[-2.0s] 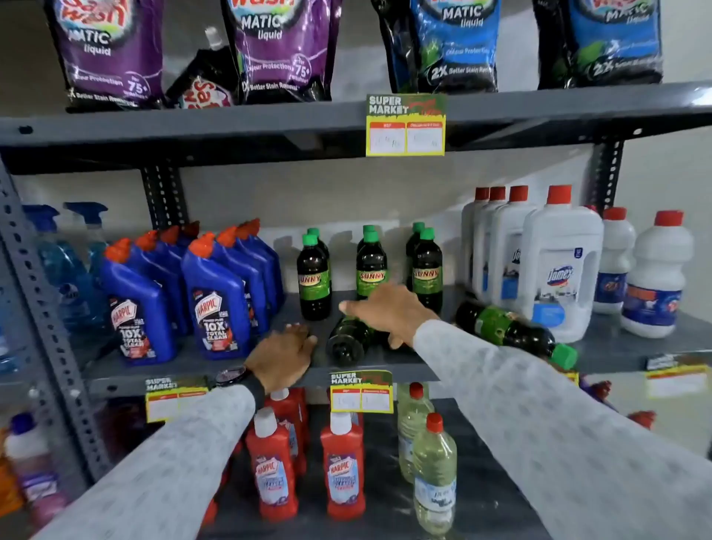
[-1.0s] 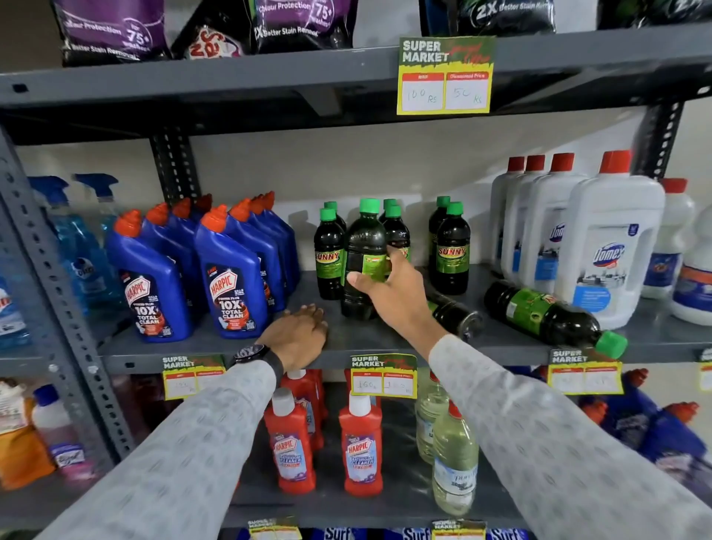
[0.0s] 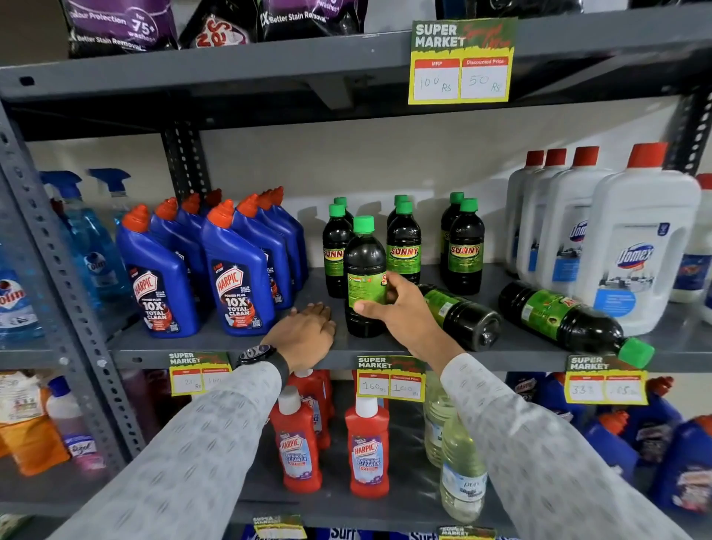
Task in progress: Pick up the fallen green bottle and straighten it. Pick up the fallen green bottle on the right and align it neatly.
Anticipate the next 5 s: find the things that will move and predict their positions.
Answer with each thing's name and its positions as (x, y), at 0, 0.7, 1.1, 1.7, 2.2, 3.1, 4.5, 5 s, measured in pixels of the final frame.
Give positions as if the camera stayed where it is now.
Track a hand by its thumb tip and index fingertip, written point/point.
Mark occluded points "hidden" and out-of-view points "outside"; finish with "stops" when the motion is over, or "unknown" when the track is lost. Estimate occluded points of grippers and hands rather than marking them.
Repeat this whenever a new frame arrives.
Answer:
dark Sunny bottle with green cap: (456, 316) (456, 316) (456, 316) (456, 316) (446, 317) (445, 276) (443, 277) (439, 277)
left hand: (330, 321)/(327, 306) (330, 322)/(327, 306) (331, 322)/(328, 305) (331, 325)/(327, 307) (330, 323)/(327, 305) (331, 321)/(325, 322) (332, 322)/(328, 308) (329, 324)/(326, 313)
right hand: (354, 309)/(364, 282) (359, 312)/(364, 275) (354, 314)/(366, 276) (349, 298)/(380, 267) (421, 323)/(454, 310) (420, 291)/(457, 274) (433, 310)/(441, 276) (438, 310)/(448, 275)

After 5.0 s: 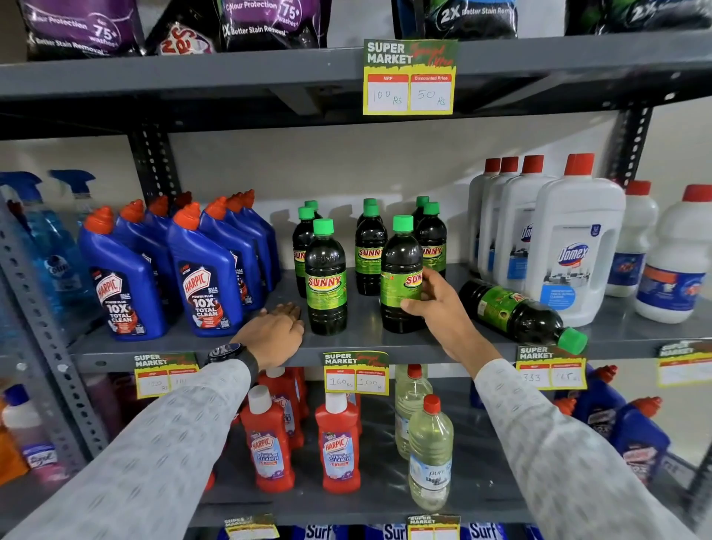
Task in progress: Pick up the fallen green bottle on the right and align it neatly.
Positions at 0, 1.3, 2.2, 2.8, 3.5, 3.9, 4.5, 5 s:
dark Sunny bottle with green cap: (518, 315) (523, 324) (460, 278) (459, 276) (464, 277) stops
right hand: (401, 308)/(410, 274) (535, 334)/(567, 326) (442, 230)/(466, 227) (445, 231)/(458, 220) (439, 302)/(466, 273) (446, 305)/(471, 273) (444, 305)/(480, 273) (455, 299)/(493, 275)

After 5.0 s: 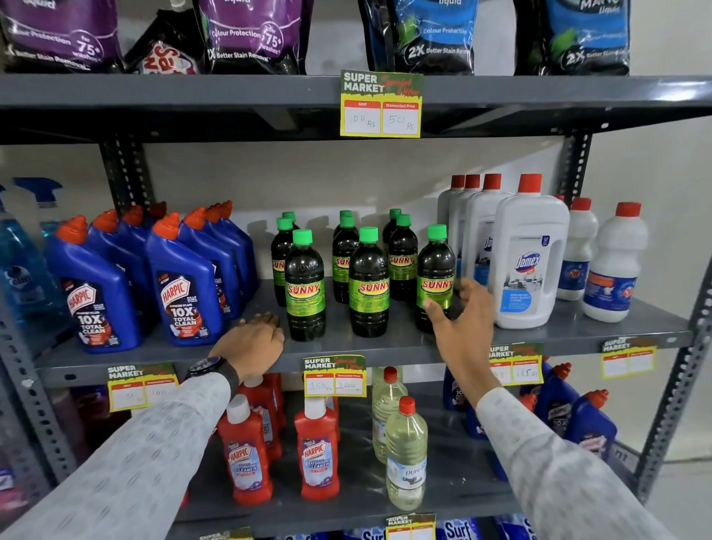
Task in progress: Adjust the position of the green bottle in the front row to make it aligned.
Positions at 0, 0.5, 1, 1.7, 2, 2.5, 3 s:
dark Sunny bottle with green cap: (305, 287) (304, 285) (287, 286) (282, 287) stops
dark Sunny bottle with green cap: (368, 284) (369, 283) (357, 285) (352, 286) stops
left hand: (278, 329)/(275, 323) (325, 324)/(309, 294) (304, 324)/(284, 288) (291, 315)/(263, 280) (253, 328)/(248, 300) (267, 345)/(256, 347) (270, 346)/(259, 353)
right hand: (426, 304)/(460, 282) (359, 325)/(394, 284) (350, 323)/(375, 290) (356, 326)/(381, 285) (428, 303)/(443, 276) (419, 315)/(449, 284) (410, 317)/(440, 290)

